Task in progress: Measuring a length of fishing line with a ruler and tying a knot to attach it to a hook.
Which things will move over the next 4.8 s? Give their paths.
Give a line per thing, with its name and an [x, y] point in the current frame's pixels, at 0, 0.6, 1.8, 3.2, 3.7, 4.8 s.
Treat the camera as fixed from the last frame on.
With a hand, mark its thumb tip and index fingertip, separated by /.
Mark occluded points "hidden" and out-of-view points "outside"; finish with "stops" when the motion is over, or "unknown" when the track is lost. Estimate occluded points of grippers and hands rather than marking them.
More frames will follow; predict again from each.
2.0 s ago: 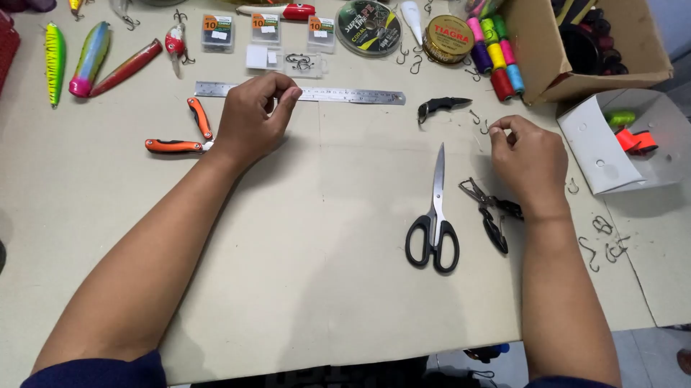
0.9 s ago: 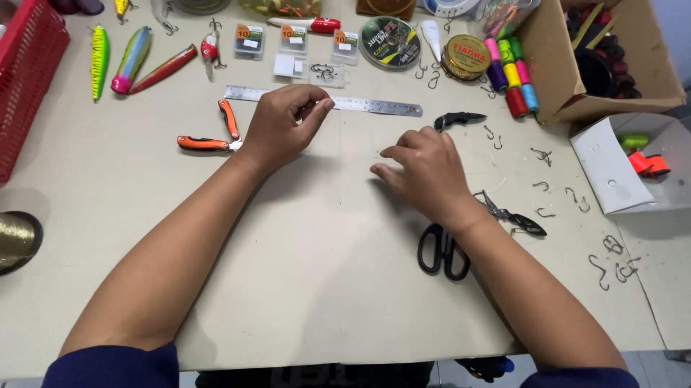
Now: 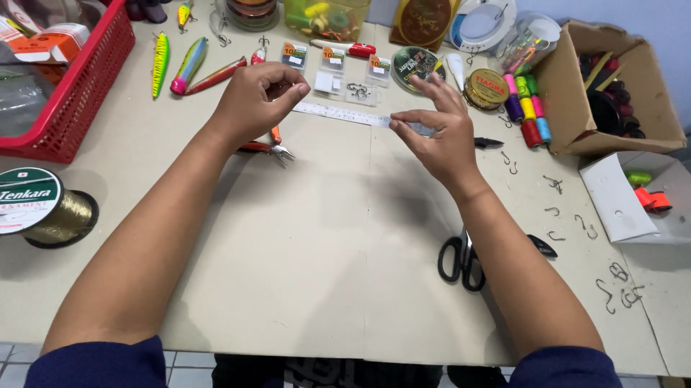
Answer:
thin clear fishing line: [350, 105] [322, 92] [315, 105] [313, 105] [353, 88] [465, 83]
left hand: [304, 89]/[304, 96] [272, 80]/[274, 85] [268, 95]/[268, 98] [262, 94]/[263, 99] [298, 61]/[302, 64] [469, 66]/[474, 65]
right hand: [392, 121]/[394, 114] [368, 99]/[370, 104] [359, 113]/[361, 114] [359, 113]/[360, 114] [402, 98]/[407, 105] [472, 101]/[466, 96]

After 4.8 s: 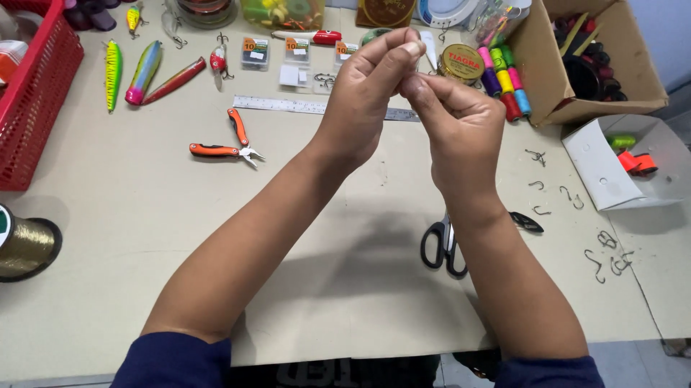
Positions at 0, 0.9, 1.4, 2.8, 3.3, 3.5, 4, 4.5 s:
thin clear fishing line: [416, 67] [432, 109] [432, 133] [392, 156] [391, 158] [397, 167] [401, 160] [419, 148]
left hand: [415, 47]/[423, 46] [428, 113]/[436, 117] [426, 135]/[430, 142] [373, 147]/[372, 155] [381, 150]/[384, 148] [393, 170]/[404, 151] [398, 162]/[409, 157] [410, 152]/[420, 148]
right hand: [425, 85]/[420, 80] [440, 108]/[431, 104] [441, 146]/[437, 124] [404, 161]/[407, 159] [397, 164]/[392, 159] [401, 169]/[394, 164] [408, 163]/[401, 160] [426, 149]/[423, 143]

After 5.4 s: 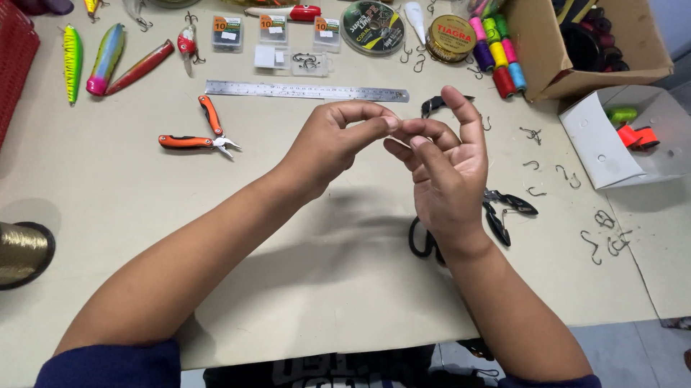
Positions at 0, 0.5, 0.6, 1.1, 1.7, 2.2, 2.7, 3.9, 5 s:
thin clear fishing line: [401, 127] [399, 128] [397, 131] [393, 133] [395, 140] [394, 136] [393, 140] stops
left hand: [393, 121]/[396, 131] [387, 128]/[394, 128] [391, 128]/[396, 131] [383, 127]/[388, 129] [384, 141]/[387, 145] [390, 139]/[397, 143] [391, 136]/[394, 141] [394, 137]/[395, 134] [384, 144]/[391, 143]
right hand: [420, 139]/[445, 93] [410, 145]/[419, 119] [409, 141]/[409, 128] [404, 138]/[397, 135] [424, 137]/[415, 142] [407, 148]/[412, 112] [391, 153]/[414, 101] [397, 153]/[423, 100] [402, 144]/[424, 143]

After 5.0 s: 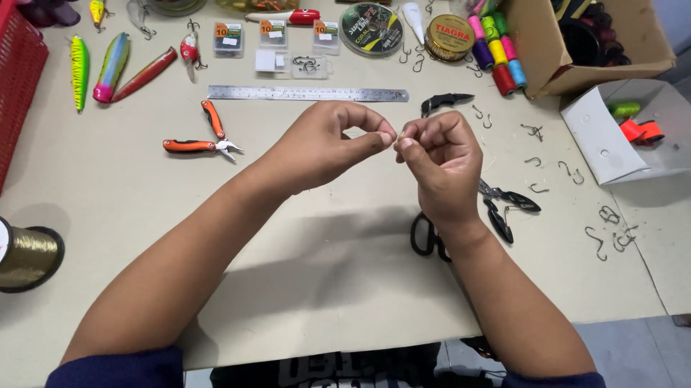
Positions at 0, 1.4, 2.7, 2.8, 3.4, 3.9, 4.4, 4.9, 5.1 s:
thin clear fishing line: [396, 140] [399, 126] [407, 138] [406, 138] [385, 144] [389, 137] [391, 134] [392, 135] [396, 138]
left hand: [383, 140]/[391, 139] [384, 128]/[394, 123] [395, 135]/[393, 136] [395, 133]/[390, 133] [375, 142]/[379, 145] [371, 137]/[382, 138] [388, 129]/[389, 140] [384, 135]/[385, 135] [384, 137]/[392, 140]
right hand: [402, 140]/[424, 139] [427, 127]/[412, 128] [397, 142]/[417, 100] [399, 140]/[418, 99] [389, 147]/[394, 128] [398, 140]/[400, 118] [397, 148]/[391, 138] [394, 142]/[393, 137] [395, 140]/[401, 138]

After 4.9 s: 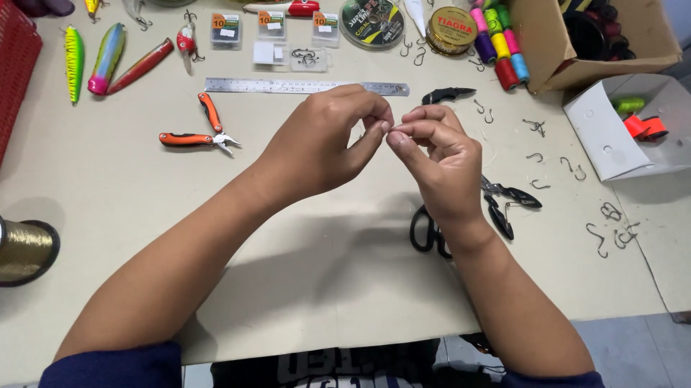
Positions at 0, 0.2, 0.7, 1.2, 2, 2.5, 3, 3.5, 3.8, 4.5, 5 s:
thin clear fishing line: [391, 128] [395, 132] [402, 136] [394, 129] [389, 125] [393, 118] [410, 125] [406, 124] [403, 133] [398, 127] [392, 113]
left hand: [383, 128]/[384, 128] [383, 130]/[391, 134] [389, 134]/[395, 143] [387, 130]/[396, 132] [376, 119]/[387, 120] [376, 111]/[386, 110] [397, 122]/[407, 122] [390, 123]/[400, 120] [391, 130]/[395, 131] [375, 122]/[381, 124] [364, 106]/[371, 111]
right hand: [393, 136]/[393, 131] [394, 134]/[400, 131] [397, 133]/[406, 135] [387, 139]/[394, 124] [396, 137]/[395, 133] [419, 132]/[408, 139] [420, 135]/[419, 132] [403, 131]/[405, 124] [411, 132]/[405, 133] [414, 131]/[409, 134] [413, 126]/[411, 116]

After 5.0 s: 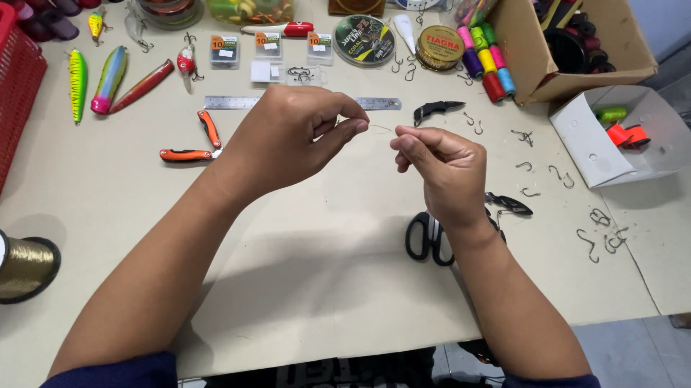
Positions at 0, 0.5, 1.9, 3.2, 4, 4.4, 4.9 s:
thin clear fishing line: [381, 128] [386, 126] [379, 135] [391, 147] [394, 143] [387, 136] [385, 128]
left hand: [354, 122]/[361, 126] [353, 118]/[358, 120] [354, 128]/[362, 128] [356, 137]/[368, 149] [350, 132]/[368, 145] [351, 132]/[351, 138] [350, 121]/[356, 122]
right hand: [403, 140]/[400, 130] [423, 133]/[410, 133] [389, 151]/[394, 123] [443, 124]/[444, 153] [462, 109]/[469, 149] [446, 122]/[429, 118] [444, 121]/[427, 110]

